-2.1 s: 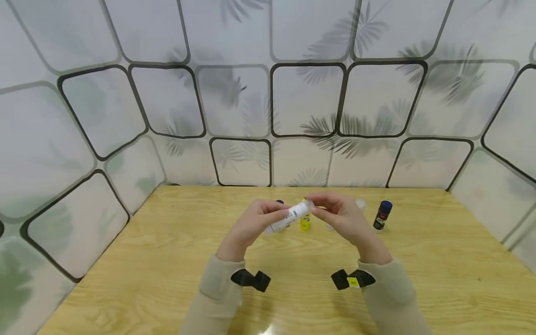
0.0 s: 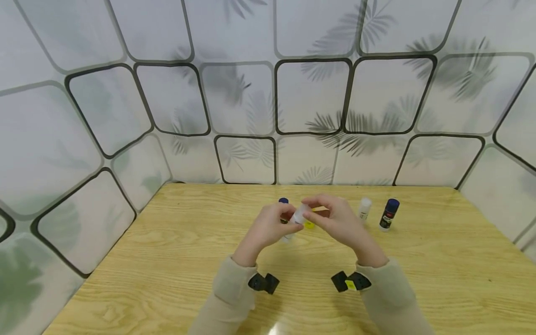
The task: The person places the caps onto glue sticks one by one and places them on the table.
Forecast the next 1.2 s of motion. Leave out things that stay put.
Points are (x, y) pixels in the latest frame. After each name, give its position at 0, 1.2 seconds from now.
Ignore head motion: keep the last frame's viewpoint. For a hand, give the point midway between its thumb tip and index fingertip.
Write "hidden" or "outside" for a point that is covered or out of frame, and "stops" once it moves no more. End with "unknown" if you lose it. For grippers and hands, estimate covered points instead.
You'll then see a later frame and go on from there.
white glue stick: (294, 223) (255, 215)
left hand: (302, 222) (257, 211)

